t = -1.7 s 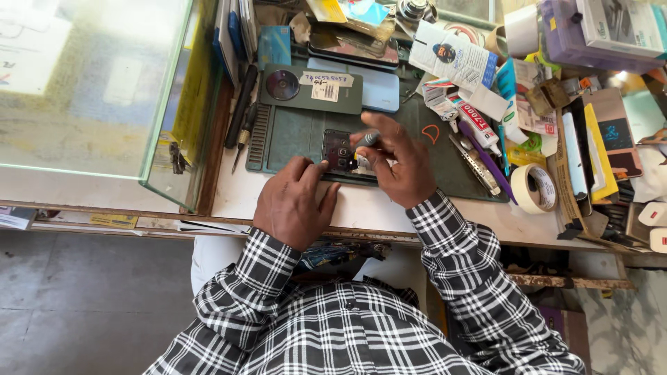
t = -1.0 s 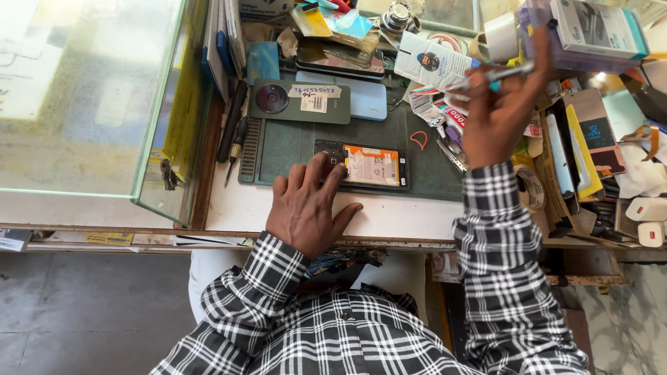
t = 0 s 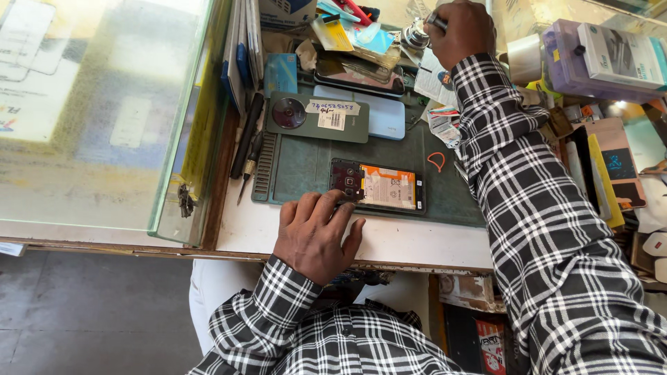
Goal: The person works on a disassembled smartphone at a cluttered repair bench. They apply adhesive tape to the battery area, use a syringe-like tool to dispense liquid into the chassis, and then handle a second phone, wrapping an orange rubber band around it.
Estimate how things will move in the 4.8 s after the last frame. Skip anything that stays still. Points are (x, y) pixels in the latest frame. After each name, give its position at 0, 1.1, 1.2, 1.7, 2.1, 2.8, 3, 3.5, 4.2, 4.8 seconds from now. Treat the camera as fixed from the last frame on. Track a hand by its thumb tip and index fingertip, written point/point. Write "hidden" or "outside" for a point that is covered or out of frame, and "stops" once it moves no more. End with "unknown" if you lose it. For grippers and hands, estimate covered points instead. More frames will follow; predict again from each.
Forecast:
grey precision screwdriver: (436, 21) (461, 7) (464, 6) (393, 208) (392, 281) (414, 257) (416, 247) (406, 247) (402, 246) (422, 228)
left hand: (359, 222)/(349, 206) (359, 224)/(348, 209) (357, 222)/(347, 207) (354, 226)/(352, 214) (361, 265)/(362, 259) (351, 239)/(349, 245) (352, 241)/(349, 246) (354, 243)/(351, 246) (353, 246)/(351, 246) (351, 235)/(363, 225)

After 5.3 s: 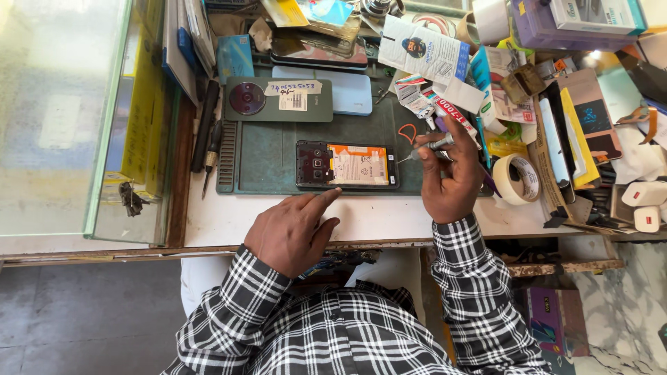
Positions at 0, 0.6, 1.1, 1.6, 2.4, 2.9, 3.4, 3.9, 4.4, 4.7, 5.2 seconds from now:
grey precision screwdriver: (429, 148) (422, 146) (414, 145) (421, 142) (417, 141) (419, 142) (420, 143) (414, 144) (414, 146) (415, 147) (422, 146)
right hand: (423, 148)/(450, 114) (415, 148)/(437, 116) (409, 155)/(420, 117) (409, 146)/(422, 111) (404, 151)/(423, 113) (403, 151)/(423, 116) (405, 149)/(426, 118) (406, 151)/(423, 118) (402, 152)/(423, 117) (403, 153)/(424, 118) (413, 148)/(438, 114)

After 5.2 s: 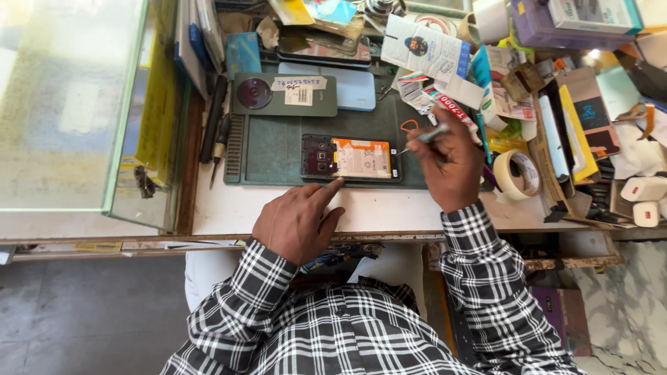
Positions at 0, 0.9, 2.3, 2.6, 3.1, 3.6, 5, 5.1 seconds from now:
grey precision screwdriver: (425, 138) (420, 167) (426, 174) (437, 190) (441, 210) (416, 159) hidden hidden
opened smartphone with orange battery: (350, 158) (351, 157) (360, 162) (354, 187) (365, 198) (336, 163) (331, 160) (332, 159)
green phone back cover with stickers: (285, 94) (285, 94) (285, 94) (285, 94) (285, 94) (285, 94) (338, 156) (336, 155)
left hand: (339, 211)/(338, 178) (339, 211)/(338, 179) (318, 185)/(291, 138) (309, 184)/(307, 166) (315, 200)/(314, 184) (299, 140)/(293, 127) (277, 156)/(268, 133) (283, 160)/(275, 138)
right hand: (416, 140)/(441, 106) (402, 170)/(406, 158) (396, 176)/(409, 161) (402, 192)/(400, 183) (410, 210)/(414, 194) (417, 169)/(415, 147) (363, 188)/(357, 153) (362, 189)/(357, 154)

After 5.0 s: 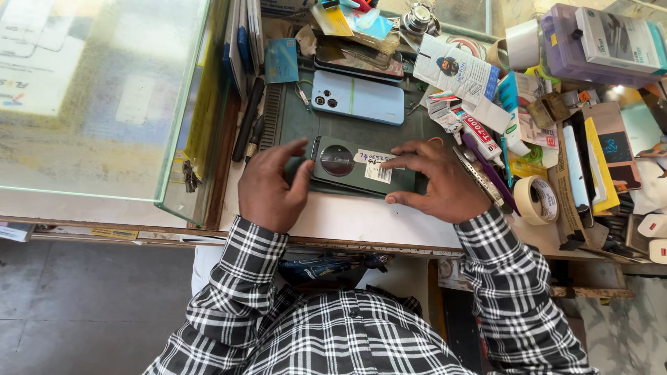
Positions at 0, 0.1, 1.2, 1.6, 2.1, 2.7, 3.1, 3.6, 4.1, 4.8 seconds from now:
opened smartphone with orange battery: (360, 172) (360, 171) (365, 175) (383, 216) (392, 240) (393, 253) (385, 243) (352, 240) (352, 247) (352, 241)
green phone back cover with stickers: (365, 168) (362, 167) (365, 175) (384, 222) (394, 245) (395, 258) (388, 244) (353, 240) stops
left hand: (309, 163)/(301, 140) (314, 167)/(307, 145) (332, 172)/(310, 140) (337, 216)/(330, 199) (357, 239)/(363, 225) (374, 248)/(370, 233) (370, 237)/(372, 205) (347, 245)/(360, 201) (362, 235)/(357, 200) (370, 237)/(358, 187)
right hand: (388, 202)/(385, 167) (386, 203)/(384, 168) (390, 207)/(385, 175) (415, 245)/(426, 206) (422, 259)/(418, 237) (409, 260)/(405, 241) (430, 251)/(413, 239) (386, 292)/(408, 241) (398, 281)/(380, 251) (380, 294)/(387, 287)

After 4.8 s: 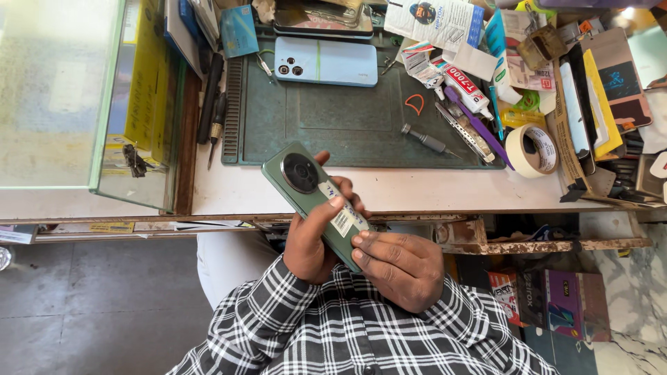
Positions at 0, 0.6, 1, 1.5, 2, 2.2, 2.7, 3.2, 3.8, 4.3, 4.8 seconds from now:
opened smartphone with orange battery: (321, 208) (326, 206) (328, 215) (332, 221) (336, 224) (347, 237) (365, 217) (321, 225) (373, 247) (361, 217) (345, 232)
green phone back cover with stickers: (321, 208) (326, 206) (331, 215) (334, 221) (337, 224) (348, 237) (368, 217) (323, 225) (375, 256) (364, 219) (352, 223)
orange rubber band: (415, 103) (415, 103) (415, 103) (395, 143) (374, 188) (381, 171) (393, 176) (386, 225) (360, 258) (345, 229) (335, 238)
left hand: (337, 203)/(327, 153) (319, 188)/(341, 156) (336, 204)/(357, 173) (351, 230)/(363, 199) (345, 235)/(371, 214) (350, 252)/(382, 221) (364, 256)/(361, 212) (330, 255)/(353, 225) (346, 271)/(357, 217) (353, 252)/(354, 198) (349, 254)/(367, 212)
right hand: (355, 260)/(358, 252) (353, 279)/(359, 252) (384, 226)/(388, 213) (406, 119)/(408, 106) (376, 196)/(381, 174) (382, 177)/(387, 165) (420, 210)/(399, 168) (475, 213)/(446, 231) (454, 333)/(378, 243) (367, 273)/(367, 244) (359, 247)/(354, 232)

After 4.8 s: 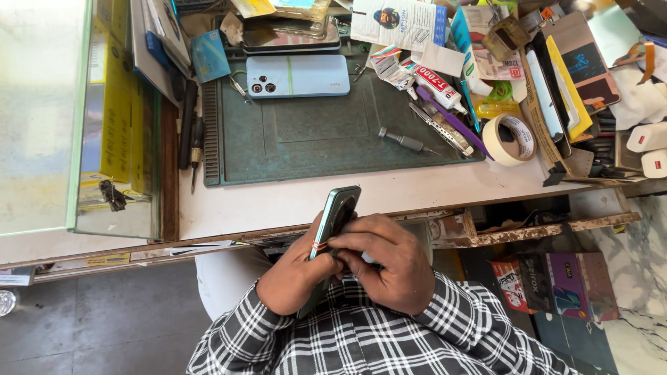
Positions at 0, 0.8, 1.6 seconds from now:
opened smartphone with orange battery: (329, 240) (327, 248) (252, 172)
green phone back cover with stickers: (336, 229) (327, 248) (252, 172)
orange rubber band: (321, 246) (331, 234) (246, 161)
left hand: (336, 260)/(351, 217) (315, 234)/(355, 236) (215, 154)/(262, 117)
right hand: (343, 252)/(336, 239) (354, 238)/(353, 224) (399, 21)/outside

